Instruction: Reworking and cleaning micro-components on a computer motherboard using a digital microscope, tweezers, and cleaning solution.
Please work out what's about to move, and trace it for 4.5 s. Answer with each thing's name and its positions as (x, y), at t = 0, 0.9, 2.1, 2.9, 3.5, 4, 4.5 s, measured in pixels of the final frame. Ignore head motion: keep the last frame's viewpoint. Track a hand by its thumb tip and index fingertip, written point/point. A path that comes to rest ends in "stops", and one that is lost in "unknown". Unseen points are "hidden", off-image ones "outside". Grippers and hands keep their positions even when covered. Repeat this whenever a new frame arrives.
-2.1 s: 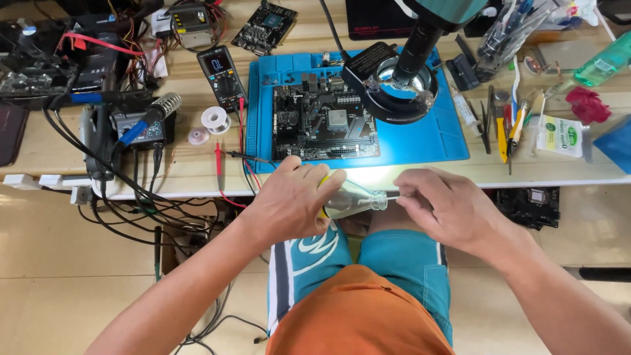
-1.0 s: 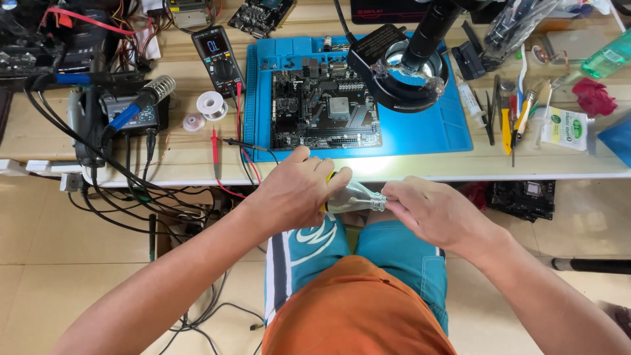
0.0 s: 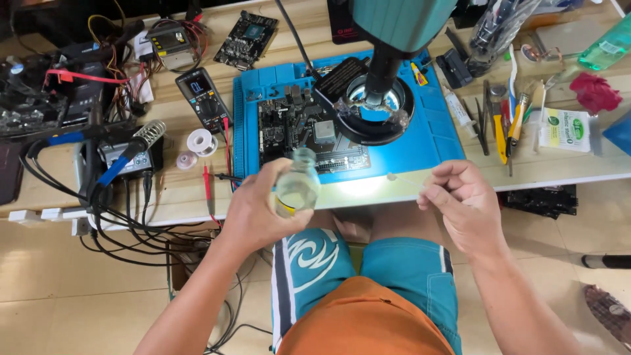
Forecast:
clear glass bottle with yellow label: (297, 187) (266, 15) (287, 15) stops
left hand: (308, 219)/(293, 164) (287, 23)/(252, 6) (315, 137)/(304, 111) (334, 183)/(323, 157) (334, 182)/(323, 157) (331, 180)/(321, 156) (326, 176)/(318, 153)
right hand: (430, 187)/(437, 171) (408, 138)/(398, 141) (389, 167)/(385, 163) (383, 163)/(383, 164) (377, 165)/(374, 162) (370, 161)/(367, 156) (362, 163)/(360, 150)

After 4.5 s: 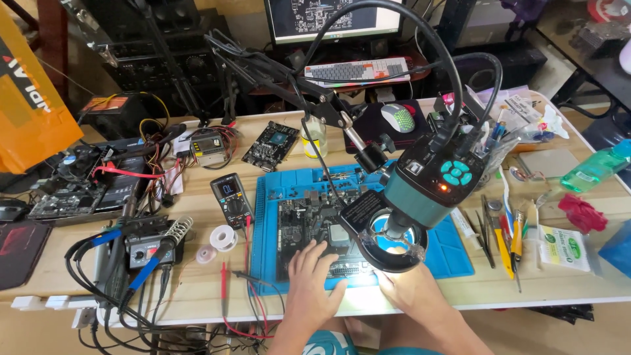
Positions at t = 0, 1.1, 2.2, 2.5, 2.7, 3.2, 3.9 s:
right hand: (378, 269)/(375, 255) (377, 271)/(372, 257) (392, 279)/(396, 268) (395, 278)/(398, 268) (394, 276)/(395, 268) (386, 275)/(388, 266) (387, 270)/(387, 258)

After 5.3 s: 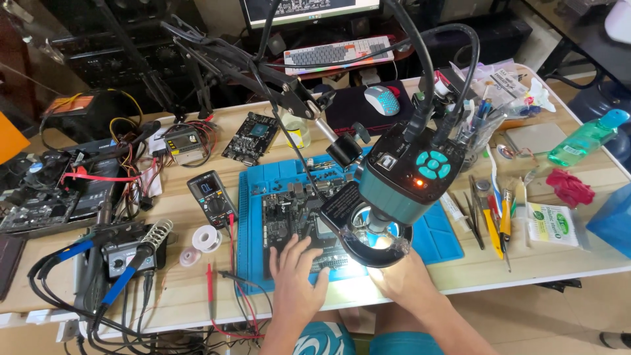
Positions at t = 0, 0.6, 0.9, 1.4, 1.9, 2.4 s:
right hand: (370, 260)/(366, 241) (369, 260)/(364, 238) (376, 263)/(373, 244) (374, 262)/(374, 243) (380, 264)/(375, 256) (375, 261)/(384, 258)

